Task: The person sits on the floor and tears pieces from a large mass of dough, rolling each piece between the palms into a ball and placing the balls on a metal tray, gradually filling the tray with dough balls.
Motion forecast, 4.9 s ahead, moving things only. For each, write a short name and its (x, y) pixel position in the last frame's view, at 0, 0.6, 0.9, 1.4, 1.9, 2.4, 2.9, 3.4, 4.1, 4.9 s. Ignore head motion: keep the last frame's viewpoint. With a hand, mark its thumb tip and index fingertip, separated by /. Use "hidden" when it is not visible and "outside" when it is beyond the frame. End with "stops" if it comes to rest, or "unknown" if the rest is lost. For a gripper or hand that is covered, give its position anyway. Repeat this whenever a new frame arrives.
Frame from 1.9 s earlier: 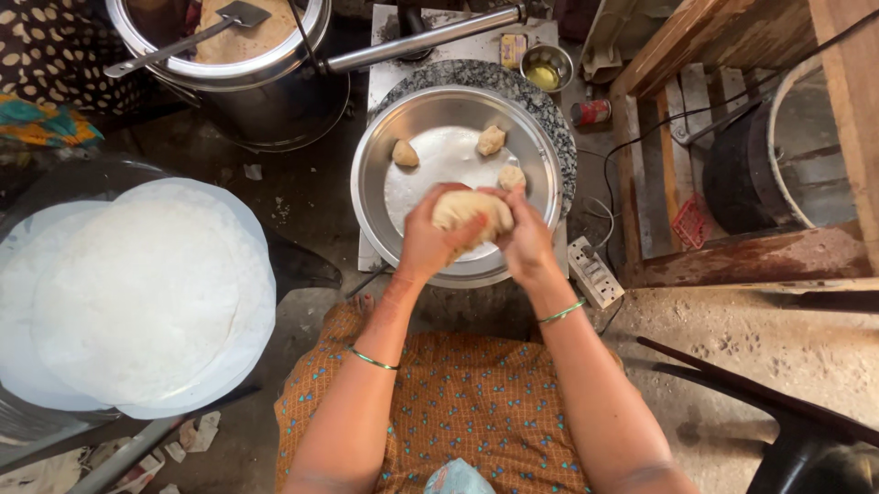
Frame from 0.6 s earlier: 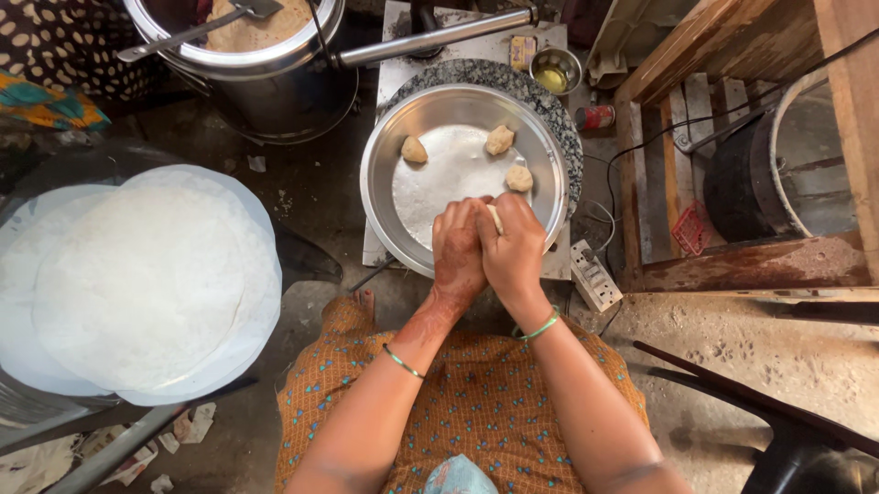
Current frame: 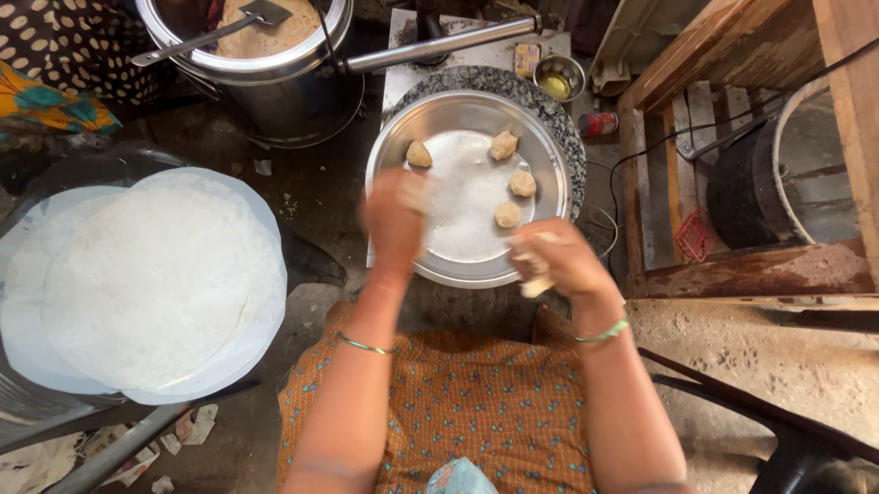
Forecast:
large dough mass: (411, 198) (422, 230) (427, 231) (456, 232) (455, 232) (454, 230) (452, 231) (466, 224) (472, 226) (437, 234)
small dough ball: (537, 272) (520, 224) (523, 228) (506, 216) (516, 231) (513, 222) (518, 225) (517, 221) (481, 189) (481, 189)
small dough ball: hidden hidden hidden hidden hidden hidden hidden hidden (514, 219) (570, 226)
left hand: (414, 183)/(417, 186) (429, 185)/(419, 193) (439, 189)/(427, 198) (483, 212)/(468, 216) (484, 211)/(468, 216) (481, 208)/(464, 213) (476, 207)/(460, 214) (502, 230)/(492, 210) (478, 225)/(481, 212) (426, 198)/(426, 190)
right hand: (521, 222)/(513, 241) (527, 200)/(514, 198) (518, 203)/(513, 192) (527, 205)/(518, 202) (513, 204)/(507, 191) (528, 192)/(513, 197) (515, 209)/(523, 207) (528, 196)/(504, 198) (492, 215)/(490, 212) (605, 178)/(581, 212)

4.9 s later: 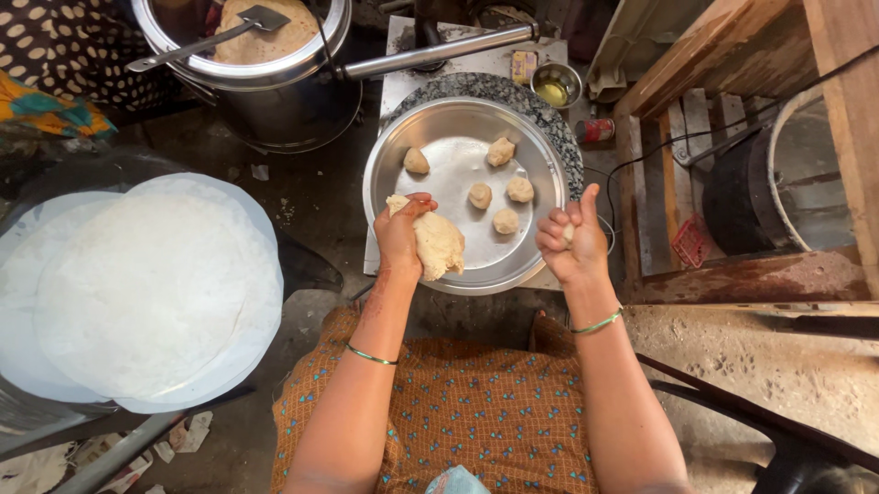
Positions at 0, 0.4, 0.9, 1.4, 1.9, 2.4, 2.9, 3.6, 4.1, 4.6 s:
large dough mass: (434, 240) (438, 240) (475, 237) (490, 230) (469, 236) (388, 187) (479, 236) (395, 199) (395, 204) (400, 204)
small dough ball: (567, 233) (512, 182) (432, 146) stops
small dough ball: hidden hidden hidden hidden hidden (518, 212) (507, 253) (550, 215) (544, 223) (517, 214)
left hand: (423, 204)/(424, 196) (416, 184)/(419, 202) (469, 212)/(456, 169) (502, 260)/(516, 200) (474, 231)/(468, 213) (410, 189)/(384, 183) (488, 250)/(495, 209) (406, 183)/(399, 183) (408, 185)/(399, 186) (413, 187)/(405, 187)
right hand: (602, 185)/(579, 219) (596, 184)/(547, 178) (507, 213)/(480, 216) (527, 204)/(508, 204) (474, 239)/(493, 257) (542, 202)/(527, 197) (499, 220)/(486, 221) (575, 196)/(565, 198) (549, 194)/(546, 199) (541, 199)/(524, 193)

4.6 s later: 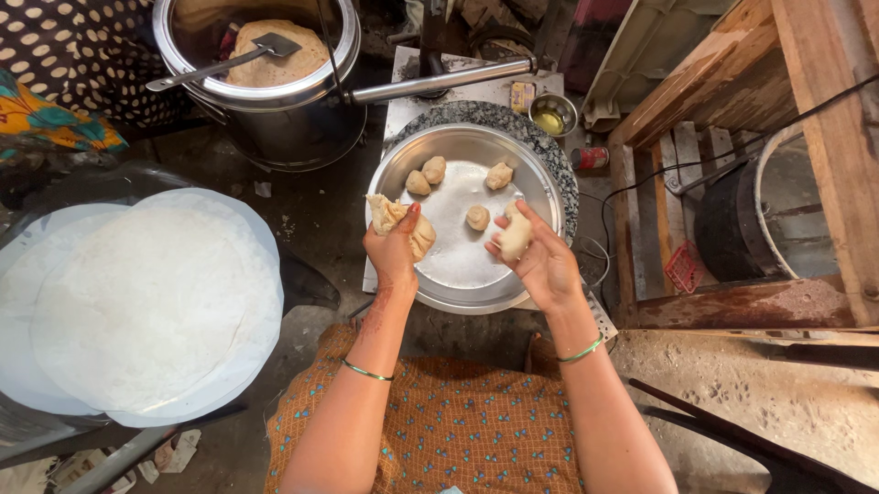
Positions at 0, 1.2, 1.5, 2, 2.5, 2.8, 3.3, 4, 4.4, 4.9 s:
large dough mass: (401, 224) (403, 223) (406, 223) (477, 252) (483, 255) (424, 225) (406, 222) (383, 222) (409, 222) (483, 254)
small dough ball: (515, 236) (534, 241) (526, 255) (508, 239) (509, 240) (503, 265) (546, 263) (480, 259) stops
small dough ball: hidden hidden hidden hidden hidden hidden hidden (567, 252) (496, 248) (410, 243)
left hand: (414, 207)/(407, 207) (419, 208)/(409, 206) (429, 211)/(419, 207) (495, 266)/(487, 249) (485, 256)/(485, 243) (441, 226)/(443, 216) (427, 218)/(420, 210) (398, 209)/(388, 206) (410, 207)/(407, 196) (493, 234)/(474, 195)
right hand: (539, 222)/(522, 216) (543, 210)/(520, 216) (532, 220)/(522, 223) (501, 232)/(502, 231) (501, 235)/(501, 230) (501, 247)/(496, 233) (565, 204)/(554, 246) (599, 206)/(580, 244) (501, 226)/(485, 223) (513, 232)/(488, 239)

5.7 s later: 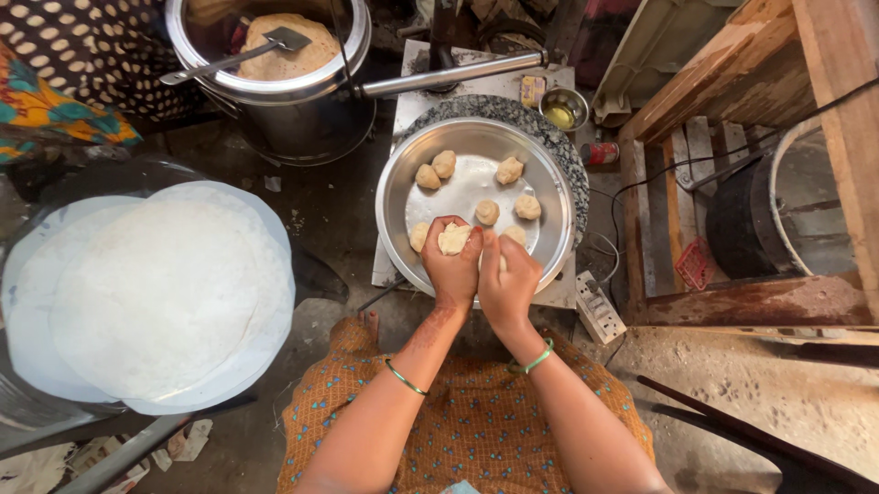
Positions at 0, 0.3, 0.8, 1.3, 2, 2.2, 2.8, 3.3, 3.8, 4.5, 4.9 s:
large dough mass: (457, 240) (457, 240) (464, 243) (411, 224) (457, 228) (427, 228) (429, 229) (429, 230) (430, 230) (463, 236) (478, 250)
small dough ball: hidden hidden (566, 245) (552, 208) (548, 242) (519, 230) (533, 239) (537, 239) (534, 247) (506, 246) (501, 257)
left hand: (480, 229)/(466, 230) (470, 221)/(456, 220) (434, 207)/(419, 211) (393, 189)/(377, 192) (484, 226)/(476, 215) (426, 193)/(414, 192) (417, 196)/(408, 196) (417, 198)/(408, 196) (419, 199)/(409, 198) (504, 246)/(478, 227) (507, 270)/(493, 248)
right hand: (490, 236)/(492, 254) (476, 269)/(497, 292) (606, 223)/(580, 236) (601, 202)/(571, 197) (574, 207)/(543, 217) (552, 216)/(535, 211) (529, 225)/(535, 207) (574, 207)/(537, 211) (537, 217)/(531, 209) (495, 253)/(505, 207) (494, 275)/(518, 198)

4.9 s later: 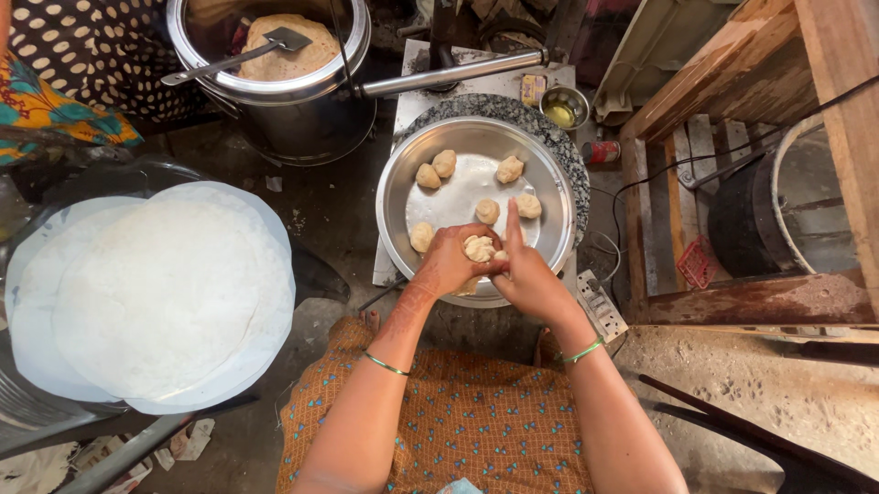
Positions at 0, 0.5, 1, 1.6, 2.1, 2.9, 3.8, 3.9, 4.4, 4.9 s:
large dough mass: (478, 250) (461, 243) (428, 231) (444, 223) (497, 234) (493, 252) (405, 207) (406, 207) (416, 209) (417, 208)
small dough ball: (501, 257) (520, 238) (572, 250) (477, 172) stops
small dough ball: hidden hidden hidden hidden hidden hidden (551, 239) (546, 242) (562, 255) (561, 232)
left hand: (507, 269)/(494, 247) (477, 233)/(470, 223) (418, 203)/(417, 196) (435, 203)/(425, 176) (504, 260)/(504, 200) (486, 250)/(493, 237) (433, 204)/(411, 201) (436, 206)/(413, 203) (444, 210)/(420, 205) (445, 210)/(422, 205)
right hand: (494, 274)/(518, 197) (521, 239)/(533, 197) (609, 203)/(585, 237) (509, 214)/(487, 218) (530, 219)/(513, 222) (496, 226)/(506, 243) (550, 224)/(551, 217) (541, 228)/(547, 216) (592, 199)/(575, 237) (567, 199)/(549, 205)

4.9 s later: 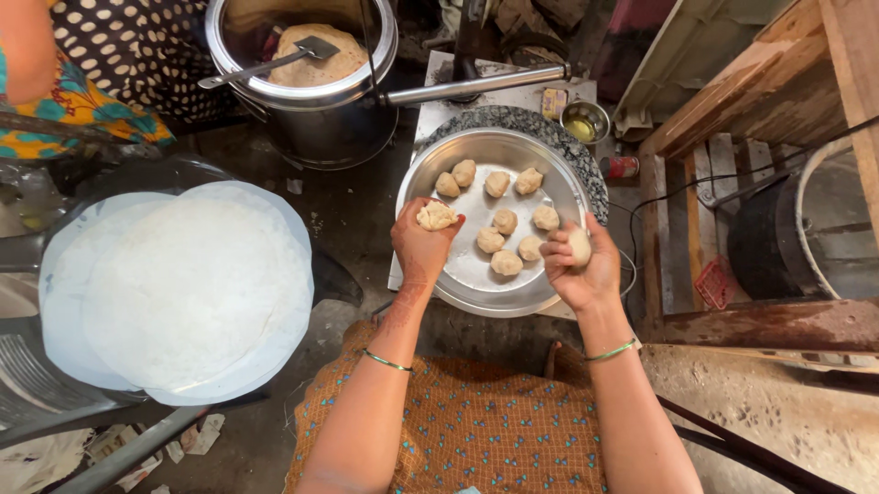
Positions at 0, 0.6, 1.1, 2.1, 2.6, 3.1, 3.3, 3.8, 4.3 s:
large dough mass: (435, 215) (442, 215) (475, 241) (432, 240) (477, 236) (443, 250) (393, 234) (419, 233) (420, 234)
small dough ball: (578, 246) (567, 232) (527, 229) (454, 224) stops
small dough ball: hidden hidden hidden hidden hidden hidden (518, 256) (528, 253) (567, 269)
left hand: (463, 219)/(441, 213) (477, 212)/(453, 197) (471, 212)/(484, 214) (424, 202)/(429, 204) (495, 230)/(489, 223) (442, 216)/(443, 216) (385, 199)/(391, 202) (416, 198)/(415, 205) (417, 201)/(416, 207)
right hand: (585, 212)/(567, 218) (602, 213)/(581, 216) (506, 241)/(481, 236) (455, 282)/(459, 255) (484, 251)/(463, 253) (474, 290)/(466, 274) (516, 265)/(505, 246) (524, 247)/(526, 233) (608, 213)/(583, 254)

